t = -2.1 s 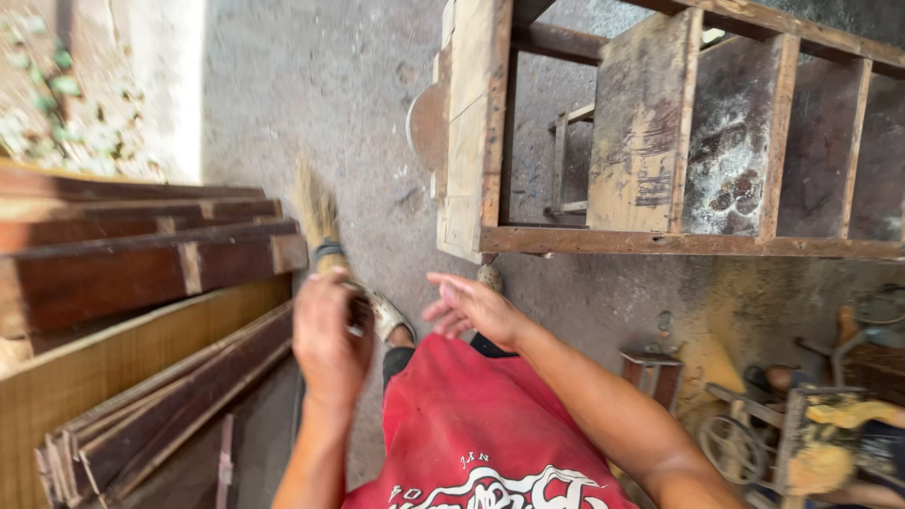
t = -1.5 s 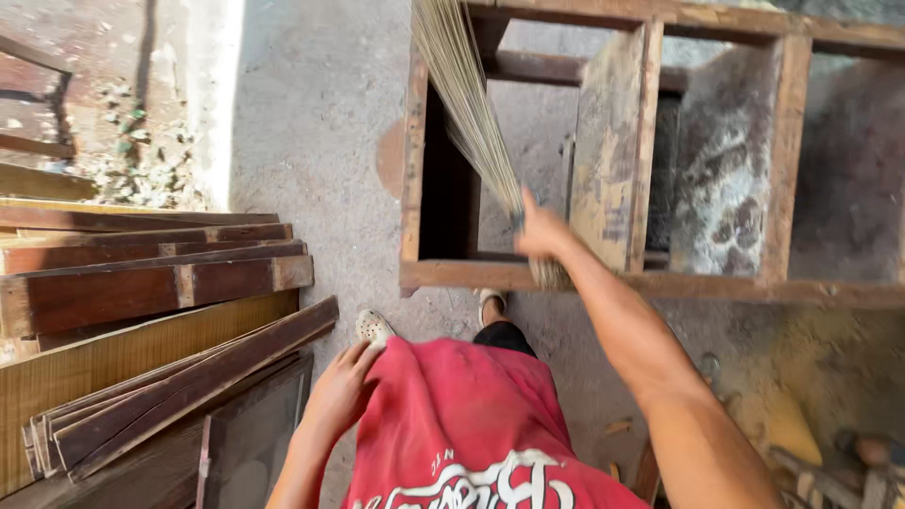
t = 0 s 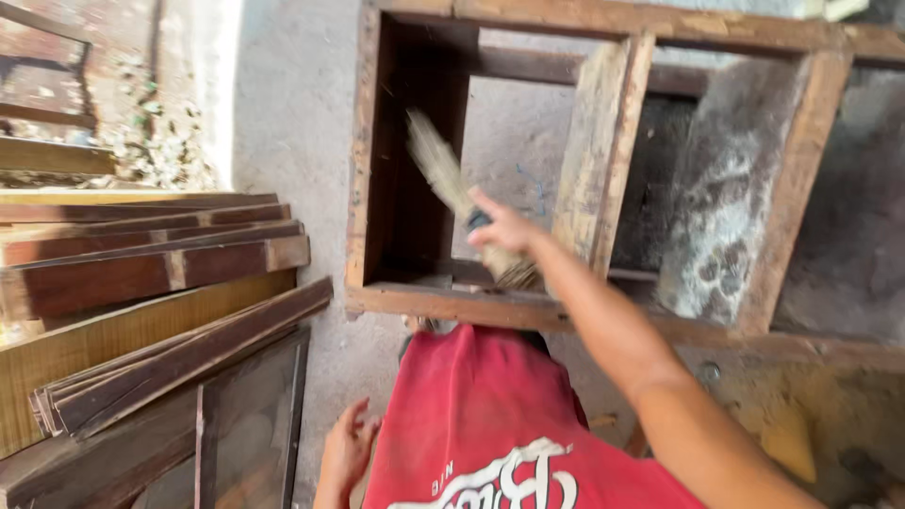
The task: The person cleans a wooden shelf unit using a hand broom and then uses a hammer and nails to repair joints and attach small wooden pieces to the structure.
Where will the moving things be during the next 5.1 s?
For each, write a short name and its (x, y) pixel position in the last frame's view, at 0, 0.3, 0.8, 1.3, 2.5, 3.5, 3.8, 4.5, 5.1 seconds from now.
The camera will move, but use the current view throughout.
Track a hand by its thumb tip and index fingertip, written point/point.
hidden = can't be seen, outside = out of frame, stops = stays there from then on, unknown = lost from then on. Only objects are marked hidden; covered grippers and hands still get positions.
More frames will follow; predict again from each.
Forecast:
straw hand broom: (460, 195) (455, 247) (502, 195) (508, 247) (491, 197) (478, 189) (488, 163) (447, 217) (455, 262)
left hand: (377, 419)/(365, 399) (384, 407)/(372, 383) (328, 351)/(317, 328) (362, 362)/(352, 342) (434, 438)/(425, 430) (390, 338)/(332, 322) (386, 314)/(330, 282) (377, 286)/(314, 252) (386, 317)/(321, 280)
right hand: (475, 239)/(475, 188) (462, 269)/(479, 223) (497, 254)/(507, 215) (519, 274)/(520, 219) (550, 174)/(495, 181) (580, 201)/(524, 189) (556, 142)/(507, 150) (520, 183)/(471, 201) (523, 241)/(470, 252)

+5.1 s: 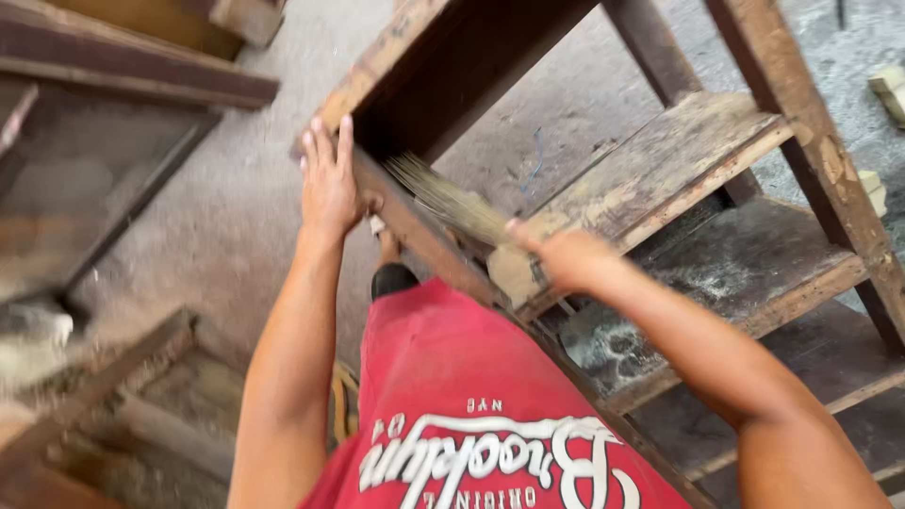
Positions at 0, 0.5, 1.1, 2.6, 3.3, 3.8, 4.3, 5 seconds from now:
straw hand broom: (488, 222) (591, 153) (514, 232) (562, 147) (606, 169) (685, 201) (702, 161) (662, 161)
left hand: (378, 214)/(342, 126) (374, 223)/(339, 137) (372, 210)/(328, 122) (377, 221)/(341, 138) (391, 226)/(365, 152) (390, 221)/(362, 152) (378, 211)/(355, 141) (363, 192)/(350, 129)
right hand: (564, 259)/(509, 225) (661, 205)/(629, 167) (615, 222)/(590, 177) (543, 237)/(594, 171) (554, 222)/(617, 193) (645, 271)/(709, 228) (711, 176)/(752, 181) (722, 204)/(687, 177)

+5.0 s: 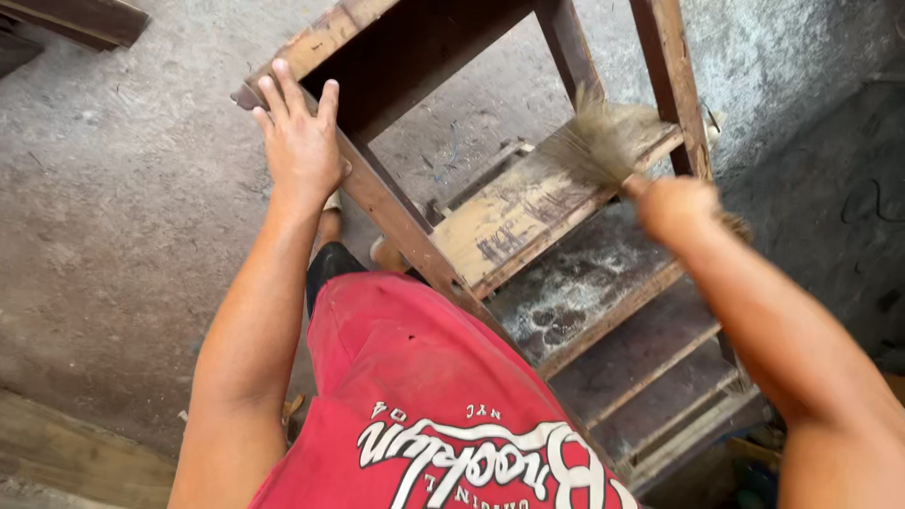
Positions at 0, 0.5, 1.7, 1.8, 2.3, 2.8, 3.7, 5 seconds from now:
straw hand broom: (622, 170) (548, 215) (514, 149) (530, 116) (505, 159) (550, 131) (546, 179) (516, 184)
left hand: (337, 164)/(333, 91) (348, 181)/(330, 88) (330, 181)/(296, 72) (338, 182)/(300, 75) (336, 192)/(303, 83) (314, 171)/(292, 81) (323, 167)/(296, 59) (368, 204)/(367, 113)
right hand: (667, 212)/(638, 185) (634, 252)/(576, 212) (586, 188)/(538, 158) (581, 172)/(547, 131) (569, 201)/(523, 157) (635, 181)/(579, 137) (631, 204)/(562, 172) (513, 261)/(534, 210)

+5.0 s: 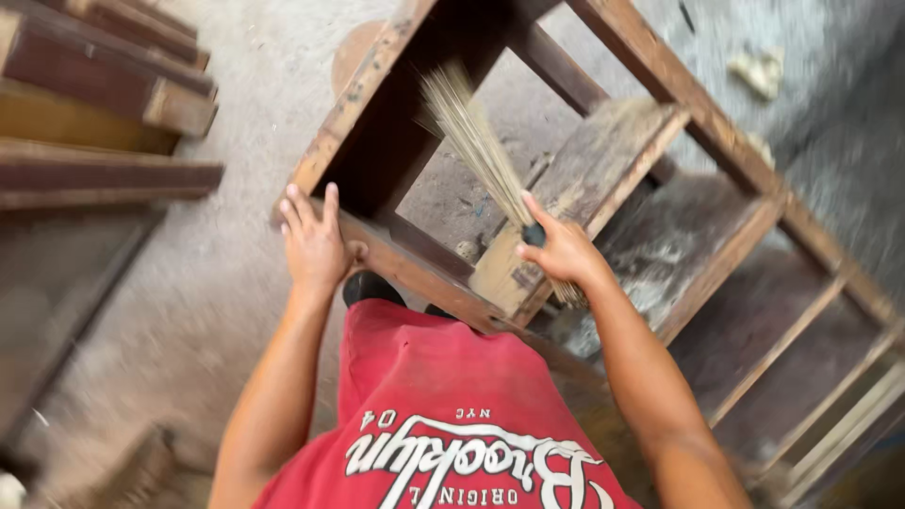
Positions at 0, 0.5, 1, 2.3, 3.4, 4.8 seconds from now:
straw hand broom: (502, 184) (542, 197) (628, 350) (520, 364) (528, 369) (573, 431)
left hand: (365, 253)/(328, 184) (385, 230)/(373, 188) (364, 254)/(375, 203) (282, 328)/(292, 299) (370, 357)/(375, 318) (421, 316)/(452, 261)
right hand: (527, 257)/(534, 200) (562, 286)/(571, 228) (582, 411)/(641, 378) (480, 409)/(512, 399) (493, 402)/(515, 398) (535, 472)/(564, 450)

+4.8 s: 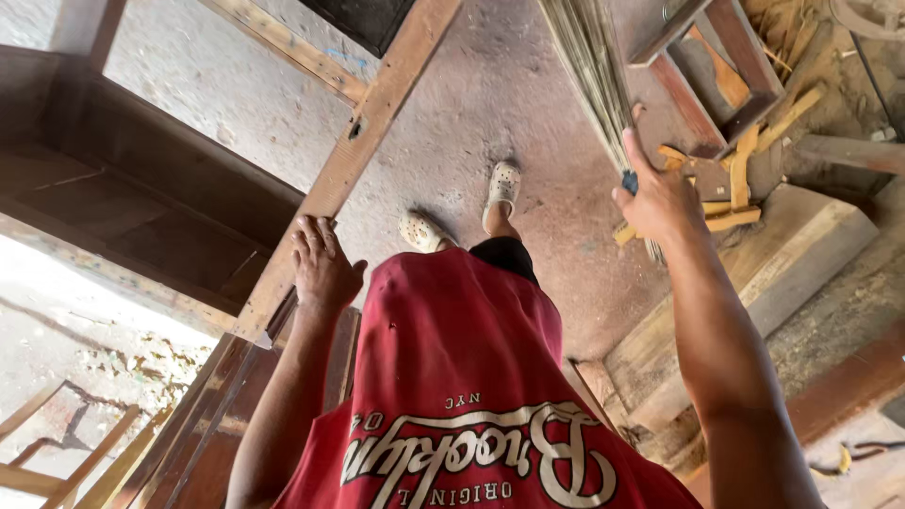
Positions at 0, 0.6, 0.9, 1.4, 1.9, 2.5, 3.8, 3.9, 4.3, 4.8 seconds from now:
straw hand broom: (608, 113) (582, 161) (593, 135) (603, 87) (547, 79) (686, 3) outside outside outside outside
left hand: (365, 263)/(316, 217) (370, 261)/(319, 218) (366, 267)/(320, 226) (376, 224)/(324, 178) (348, 237)/(283, 218) (342, 251)/(272, 234) (355, 225)/(283, 205) (358, 216)/(287, 192) (346, 201)/(307, 176) (343, 177)/(311, 153)
right hand: (615, 197)/(625, 138) (588, 243)/(611, 183) (573, 189)/(611, 153) (598, 162)/(642, 121) (592, 163)/(596, 106) (700, 85)/(720, 30) (692, 44)/outside (679, 53)/(734, 2) (748, 37)/outside outside

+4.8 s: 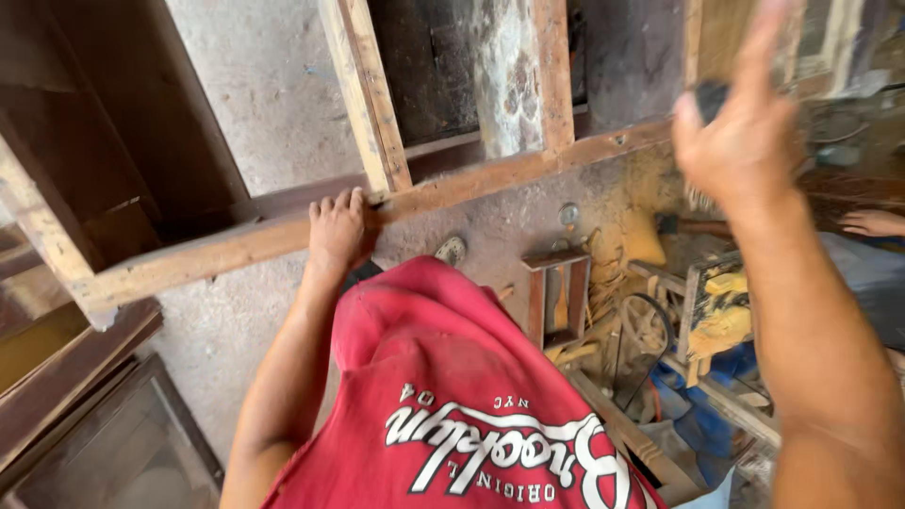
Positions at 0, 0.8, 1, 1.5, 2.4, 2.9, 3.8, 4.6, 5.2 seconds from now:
straw hand broom: (714, 96) (761, 227) (768, 167) (143, 298) (148, 337) (171, 337) hidden hidden hidden
claw hammer with wooden handle: (540, 33) (540, 33) (540, 33) (540, 33) (540, 33) (540, 33) (540, 33) (590, 40) (612, 145)
short metal chisel: (590, 28) (590, 28) (590, 28) (590, 28) (590, 28) (590, 28) (590, 28) (606, 112) (621, 195)
left hand: (370, 217)/(358, 183) (394, 232)/(385, 216) (406, 216)/(395, 182) (225, 298)/(235, 279) (142, 389)/(138, 387) (168, 344)/(138, 332) (382, 235)/(328, 195) (409, 197)/(368, 160) (534, 164)/(512, 134)
right hand: (705, 126)/(786, 31) (755, 374)/(774, 336) (684, 286)/(697, 269) (312, 334)/(226, 298) (489, 317)/(485, 291) (506, 305)/(505, 277) (540, 80)/(559, 57) (581, 54)/(600, 48) (626, 216)/(622, 189)

